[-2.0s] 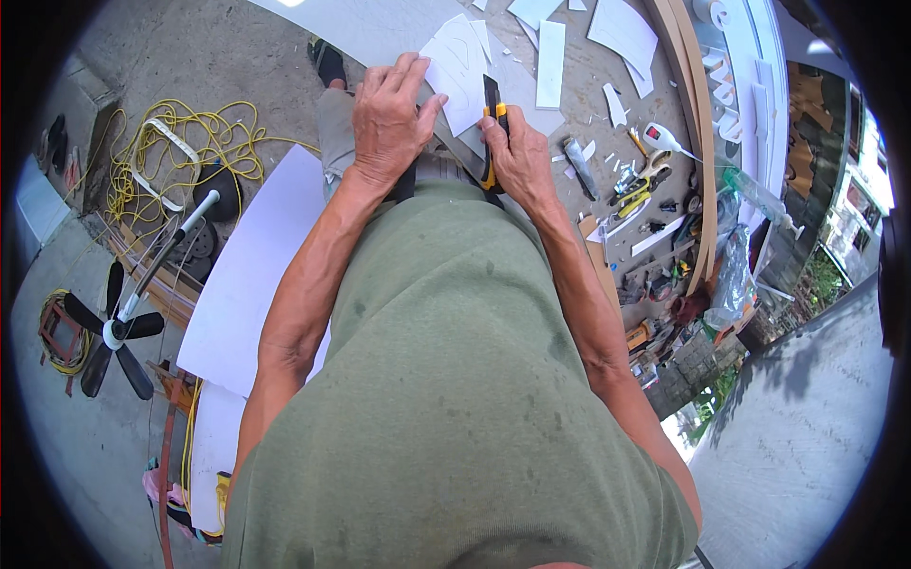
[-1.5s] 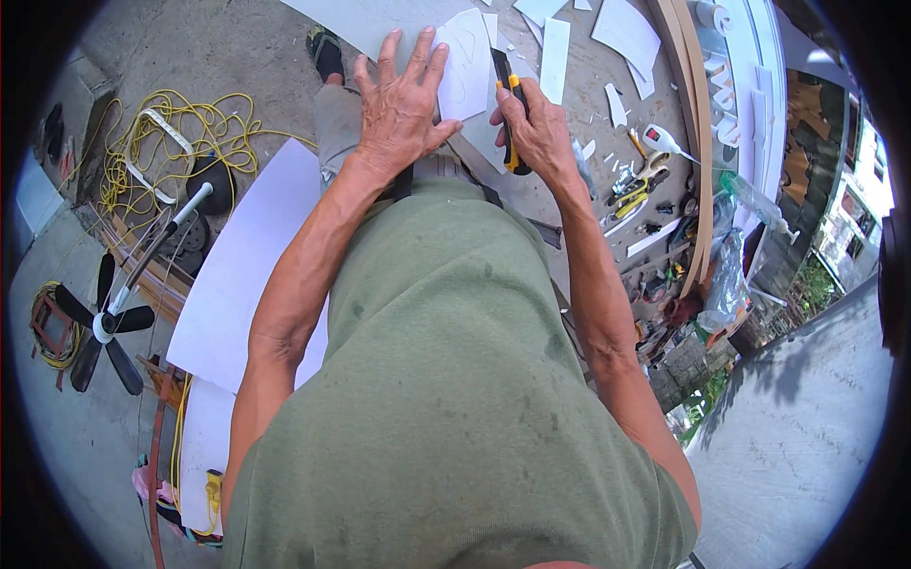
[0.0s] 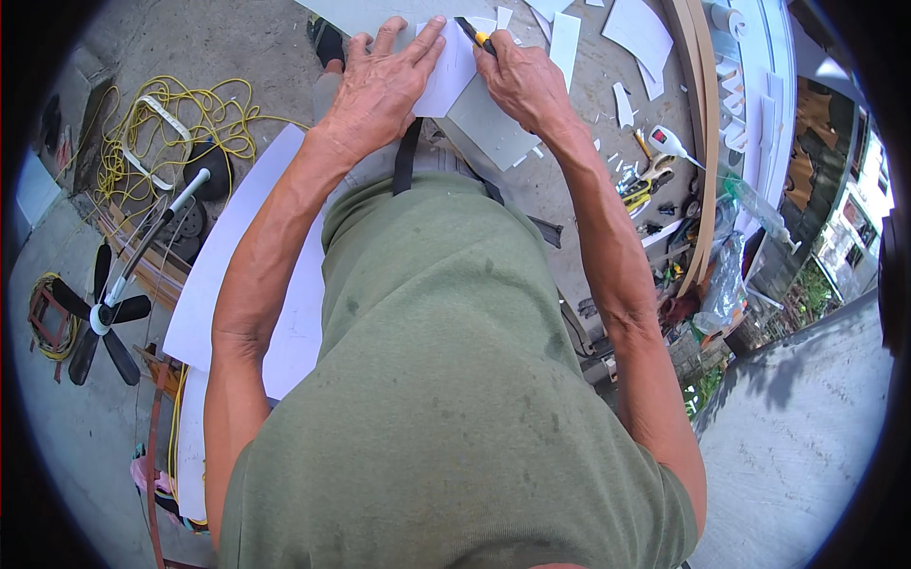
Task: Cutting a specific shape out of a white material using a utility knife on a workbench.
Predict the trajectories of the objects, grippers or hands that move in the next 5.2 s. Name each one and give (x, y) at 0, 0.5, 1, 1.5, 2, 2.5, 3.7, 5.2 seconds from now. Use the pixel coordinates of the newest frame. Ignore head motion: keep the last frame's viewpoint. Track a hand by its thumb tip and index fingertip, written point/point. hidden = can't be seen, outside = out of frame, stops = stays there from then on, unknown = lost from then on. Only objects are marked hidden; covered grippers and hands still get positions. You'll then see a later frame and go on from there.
yellow and black utility knife: (485, 44) (476, 40) (475, 49) (476, 55) (477, 64) (478, 75) (478, 93) (507, 102)
white sheet piece with pencil outline: (447, 67) (443, 69) (448, 68) (452, 67) (453, 69) (456, 71) (459, 68) (419, 30)
left hand: (396, 107)/(441, 38) (408, 118)/(446, 38) (417, 115)/(442, 38) (419, 117)/(444, 42) (421, 115)/(446, 42) (422, 113)/(448, 44) (421, 114)/(446, 45) outside
right hand: (476, 51)/(498, 55) (478, 57)/(494, 60) (471, 70)/(488, 69) (467, 67)/(491, 77) (468, 75)/(492, 86) (467, 83)/(490, 96) (469, 105)/(492, 117) (491, 95)/(498, 106)

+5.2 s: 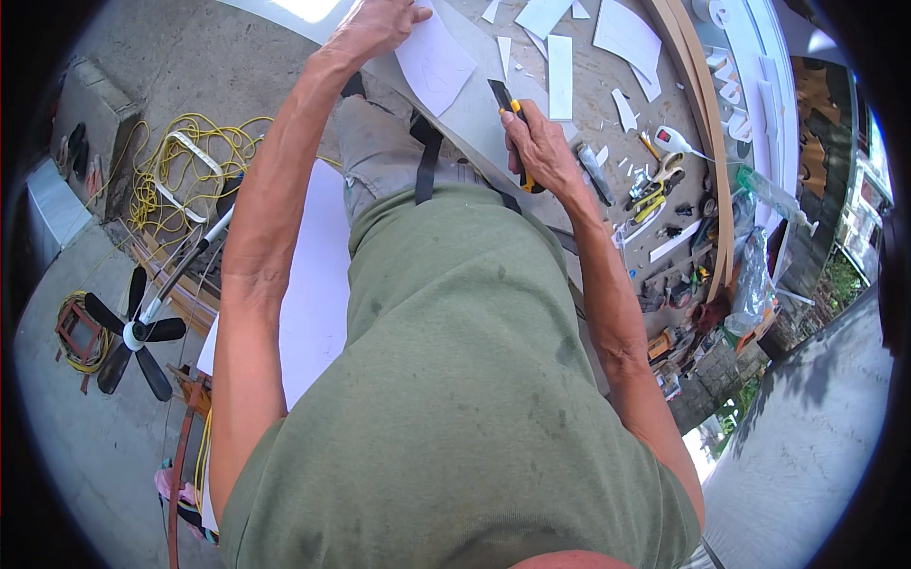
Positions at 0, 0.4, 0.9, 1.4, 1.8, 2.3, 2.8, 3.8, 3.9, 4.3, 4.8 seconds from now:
yellow and black utility knife: (518, 119) (492, 107) (489, 90) (486, 88) (480, 87) (475, 89) (475, 90) (482, 94) (490, 91) (495, 98) (491, 102)
white sheet piece with pencil outline: (433, 60) (453, 47) (459, 49) (460, 52) (460, 55) (459, 53) (460, 54) (462, 50) (461, 54) (460, 63) (460, 64)
left hand: (424, 19)/outside (431, 84)/(426, 18) (435, 94)/(442, 22) (432, 94)/(444, 20) (437, 95)/(456, 30) (435, 95)/(457, 30) (436, 94)/(456, 31) (439, 97)/(453, 35) (438, 106)/(447, 41) (445, 101)/(458, 43) (447, 104)/(458, 44)
right hand: (503, 114)/(511, 124) (487, 116)/(504, 117) (490, 102)/(506, 99) (486, 100)/(501, 98) (485, 99)/(499, 100) (484, 104)/(496, 100) (487, 106)/(495, 102) (491, 106)/(503, 102) (499, 98)/(509, 95) (513, 109)/(518, 107) (505, 112)/(515, 113)

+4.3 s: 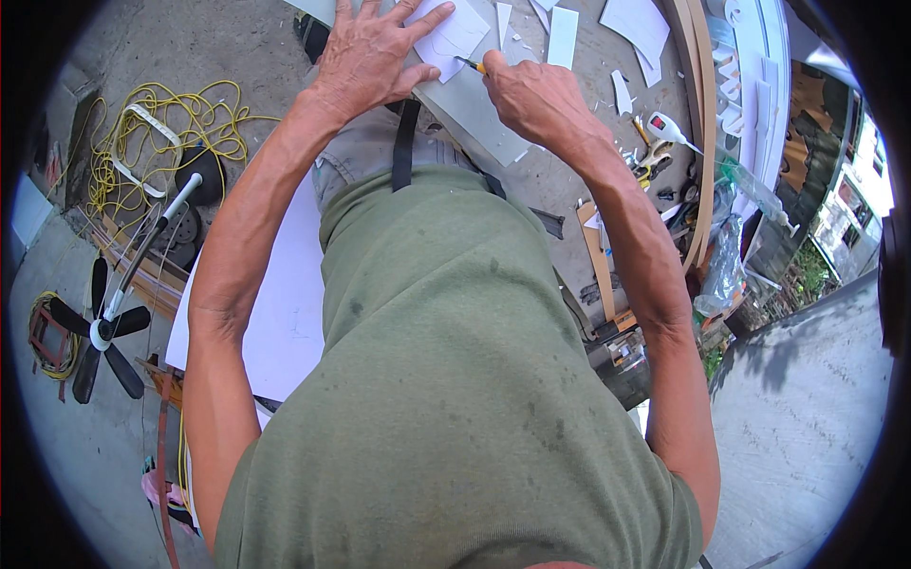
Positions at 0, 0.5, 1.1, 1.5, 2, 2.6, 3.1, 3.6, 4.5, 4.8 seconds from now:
yellow and black utility knife: (481, 68) (477, 73) (478, 76) (476, 83) (493, 76) (487, 88) (486, 93) (490, 87) (486, 96) (512, 75)
white sheet piece with pencil outline: (446, 28) (445, 29) (445, 29) (445, 29) (422, 40) (430, 44) (430, 44) (426, 46) (427, 46) (440, 71)
right hand: (501, 82)/(506, 79) (492, 85)/(503, 86) (487, 88)/(501, 89) (473, 97)/(493, 101) (499, 82)/(516, 81) (488, 97)/(506, 102) (490, 109)/(504, 112) (497, 102)/(508, 106) (481, 105)/(500, 113) (517, 87)/(533, 88)

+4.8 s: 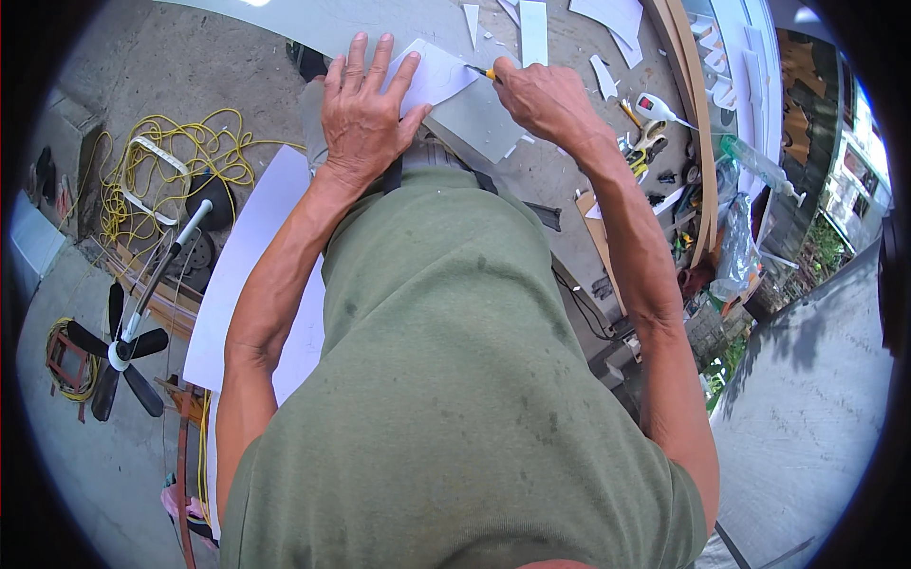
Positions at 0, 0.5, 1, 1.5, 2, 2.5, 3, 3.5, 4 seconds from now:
yellow and black utility knife: (491, 74) (485, 86) (483, 89) (484, 93) (482, 97) (497, 70) (491, 79) (489, 85) (487, 91)
left hand: (426, 104)/(427, 57) (435, 101)/(454, 73) (435, 99)/(455, 72) (436, 98)/(454, 74) (435, 99)/(455, 73) (447, 110)/(455, 74) (445, 105)/(466, 70) stops
right hand: (496, 84)/(513, 83) (488, 94)/(507, 99) (483, 100)/(500, 106) (481, 104)/(498, 111) (475, 106)/(494, 113) (501, 80)/(516, 77) (495, 91)/(508, 96) (492, 97)/(505, 103) (482, 100)/(497, 109)

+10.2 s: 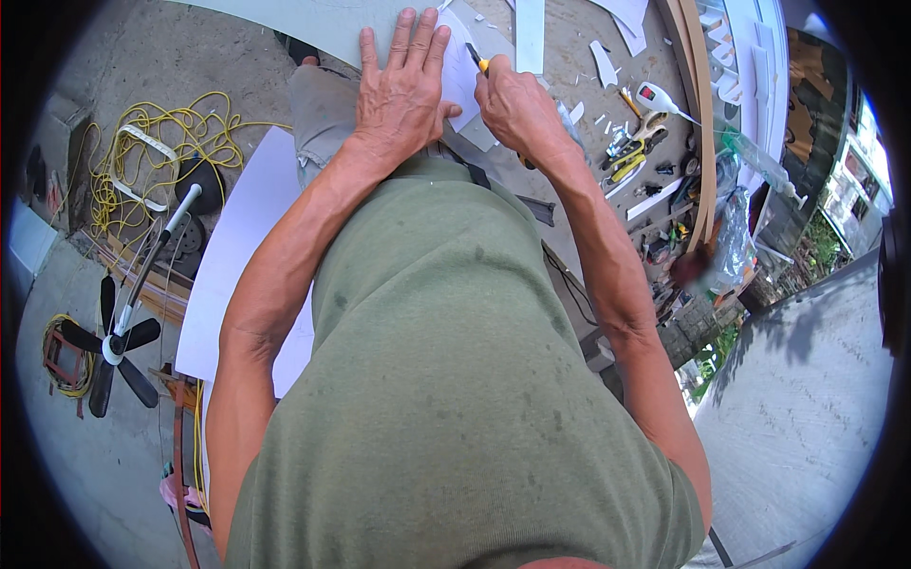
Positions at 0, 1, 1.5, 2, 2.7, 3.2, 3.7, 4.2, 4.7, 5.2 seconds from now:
yellow and black utility knife: (484, 67) (486, 80) (487, 85) (488, 88) (489, 98) (490, 102) stops
right hand: (479, 78)/(499, 84) (479, 91)/(500, 97) (481, 95)/(501, 103) (481, 98)/(500, 106) (483, 107)/(502, 115) (483, 112)/(501, 120) (483, 116)/(500, 125) (481, 118)/(500, 127) (497, 115)/(513, 119) (492, 117)/(508, 123)

